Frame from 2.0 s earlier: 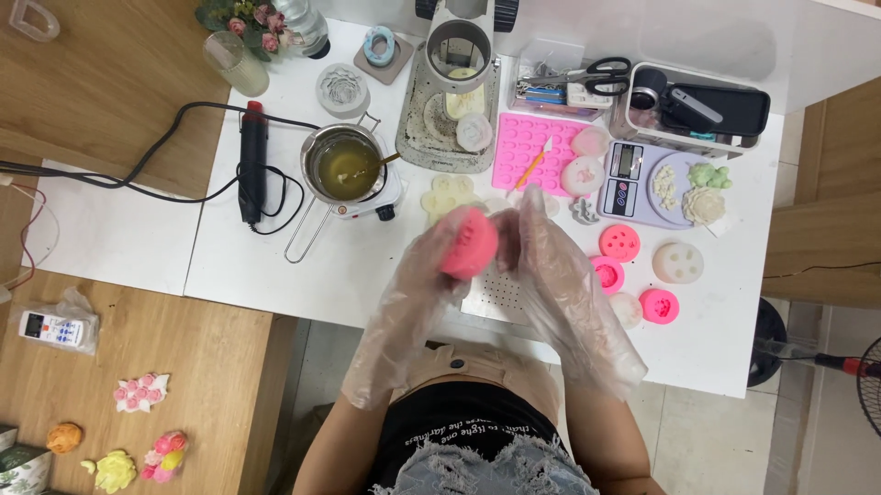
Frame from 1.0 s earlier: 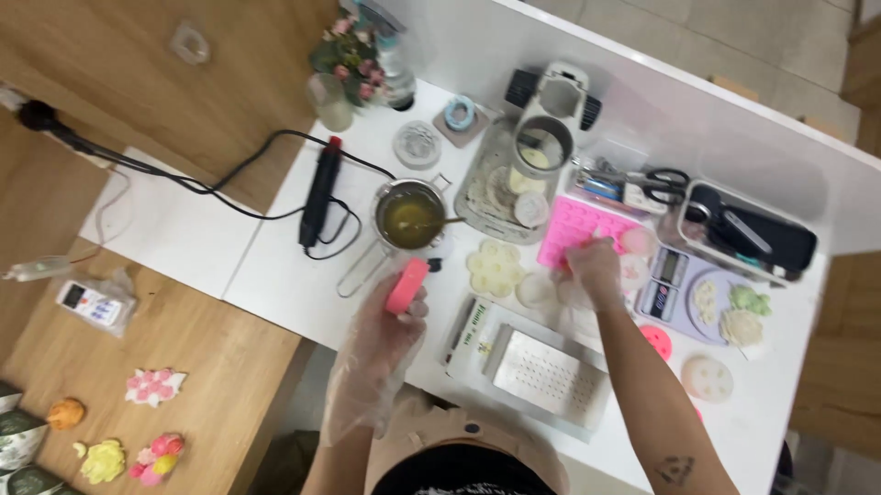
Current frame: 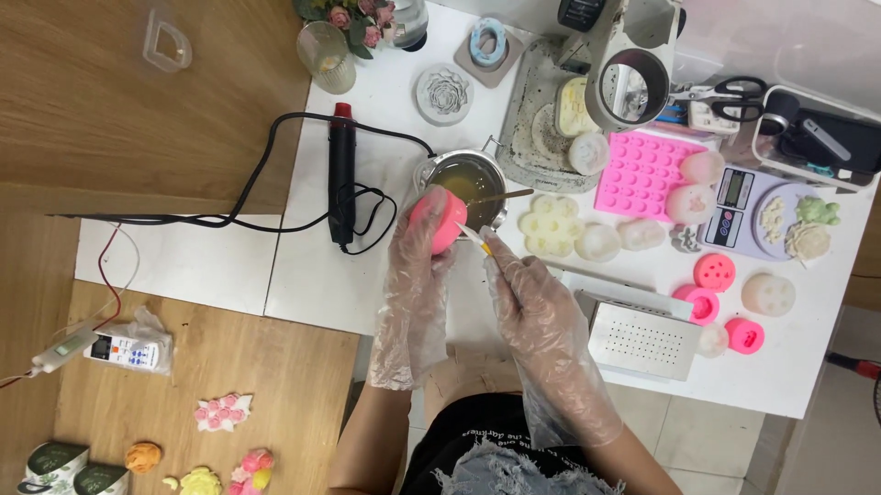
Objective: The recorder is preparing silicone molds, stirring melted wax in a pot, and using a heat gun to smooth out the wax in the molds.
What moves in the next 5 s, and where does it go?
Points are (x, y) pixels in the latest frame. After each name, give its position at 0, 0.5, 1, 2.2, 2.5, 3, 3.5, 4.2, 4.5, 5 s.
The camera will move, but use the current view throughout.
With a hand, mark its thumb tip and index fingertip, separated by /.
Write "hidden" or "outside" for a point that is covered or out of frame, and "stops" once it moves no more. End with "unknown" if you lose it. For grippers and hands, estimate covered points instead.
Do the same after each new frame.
round pink flower silicone mold: (439, 221) (439, 221) (440, 221) (421, 205) (421, 205) (426, 210) (427, 202) (425, 214) (477, 242) (605, 290)
yellow-handled scraper tool: (478, 241) (477, 229) (478, 217) (466, 222) (462, 219) (465, 218) (465, 224) (488, 233) (558, 230) (643, 149)
left hand: (433, 202)/(439, 198) (438, 208)/(433, 199) (442, 203)/(433, 199) (413, 199)/(419, 189) (422, 195)/(427, 182) (427, 204)/(435, 190) (426, 227)/(429, 197) (426, 241)/(464, 231) (514, 291)/(511, 256) (696, 379)/(685, 311)
right hand: (493, 274)/(491, 232) (490, 261)/(487, 222) (494, 246)/(490, 215) (486, 251)/(479, 219) (481, 249)/(473, 219) (480, 245)/(477, 220) (482, 249)/(478, 227) (526, 289)/(515, 257) (596, 274)/(590, 244) (675, 182)/(671, 152)

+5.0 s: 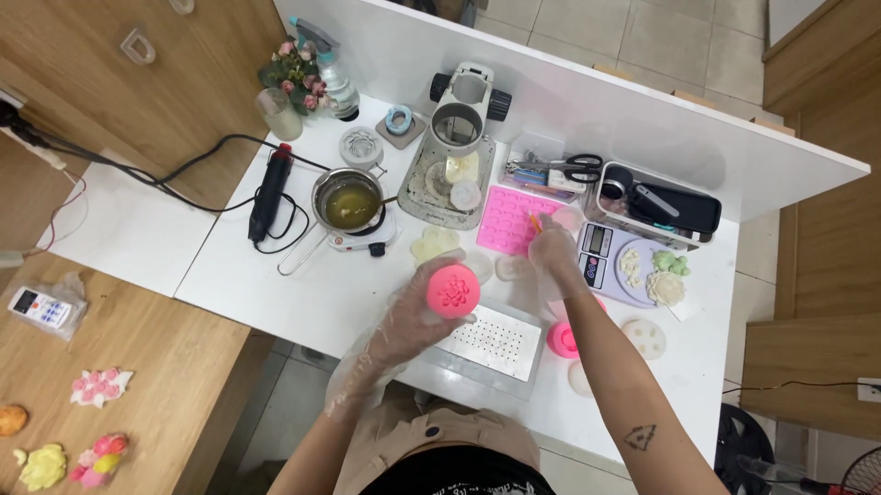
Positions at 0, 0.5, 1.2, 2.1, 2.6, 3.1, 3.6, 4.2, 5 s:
round pink flower silicone mold: (453, 290) (465, 285) (431, 319) stops
yellow-handled scraper tool: (535, 223) (531, 220) (472, 217) stops
black heat gun with red tip: (270, 193) (270, 193) (270, 193) (255, 182) (146, 267) outside (87, 239) (450, 243) (461, 301)
left hand: (469, 319)/(453, 257) (477, 315)/(465, 258) (318, 290)/(312, 280) (265, 222)/(256, 223) (133, 326)/(179, 310) outside (96, 282)/(83, 206) (109, 220)/(114, 175) (190, 244)/(217, 211)
right hand: (543, 236)/(542, 216) (522, 225)/(536, 209) (570, 277)/(588, 261) (558, 304)/(568, 294) (531, 259)/(542, 250) (505, 255)/(518, 237) (229, 262)/(127, 178) (413, 243)/(469, 203) (471, 284)/(494, 276)

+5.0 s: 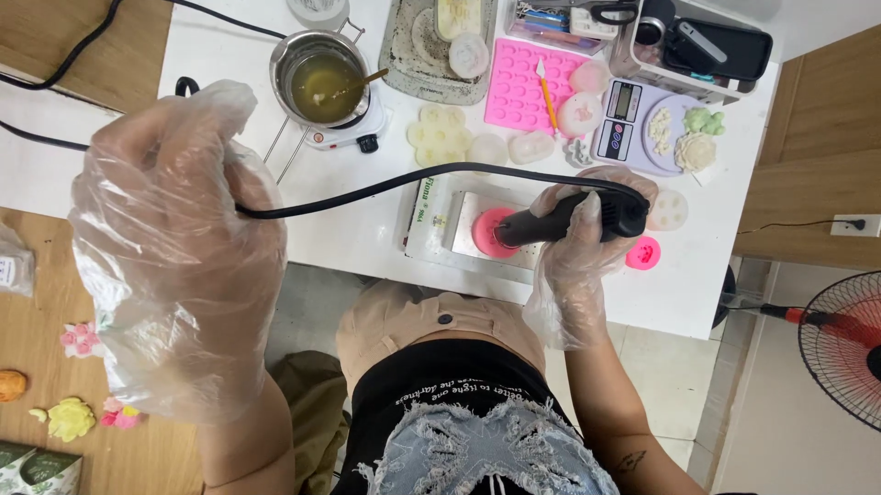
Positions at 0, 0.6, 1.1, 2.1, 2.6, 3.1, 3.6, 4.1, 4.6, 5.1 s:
black heat gun with red tip: (571, 220) (573, 227) (576, 233) (604, 229) (582, 225) (594, 231) (593, 230) (597, 223) stops
left hand: (189, 195)/(225, 136) (250, 199)/(270, 156) (273, 211)/(293, 180) unknown
right hand: (590, 197)/(605, 179) (605, 232)/(598, 201) (586, 211)/(608, 208) (613, 200)/(640, 199) (543, 208)/(569, 196) (550, 210)/(590, 201) (554, 206)/(595, 198) (558, 196)/(591, 192) (558, 196)/(583, 193) (551, 198)/(581, 190)

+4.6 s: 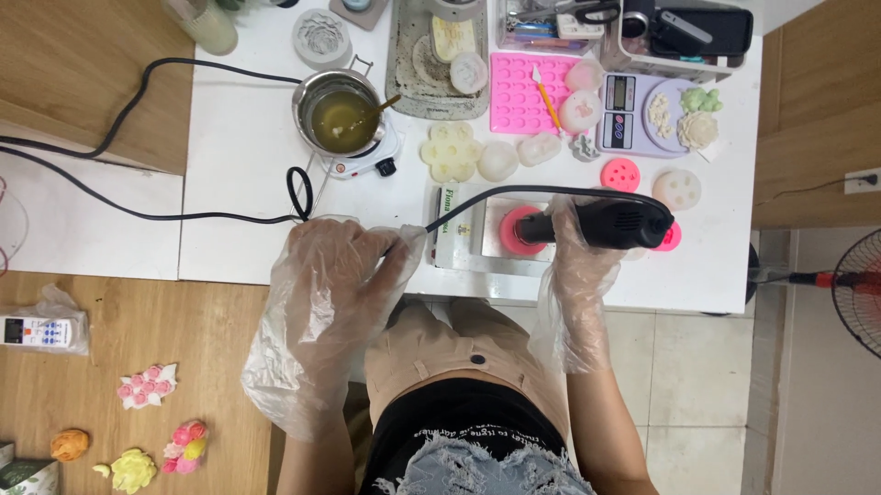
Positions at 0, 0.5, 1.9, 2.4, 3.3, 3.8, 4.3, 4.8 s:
black heat gun with red tip: (596, 224) (596, 221) (596, 200) (598, 200) (598, 204) (597, 205) (585, 208) (584, 208)
left hand: (412, 248)/(392, 242) (395, 263)/(382, 260) (404, 233)/(380, 235) (418, 222)/(386, 234) (416, 222)/(381, 237) (415, 217)/(381, 231) (409, 213)/(378, 222) (410, 201)/(384, 204)
right hand: (558, 204)/(581, 199) (552, 207)/(579, 196) (547, 190)/(583, 172) (555, 187)/(592, 172) (549, 189)/(589, 172) (555, 190)/(591, 175) (541, 193)/(571, 181) (537, 197)/(569, 181)

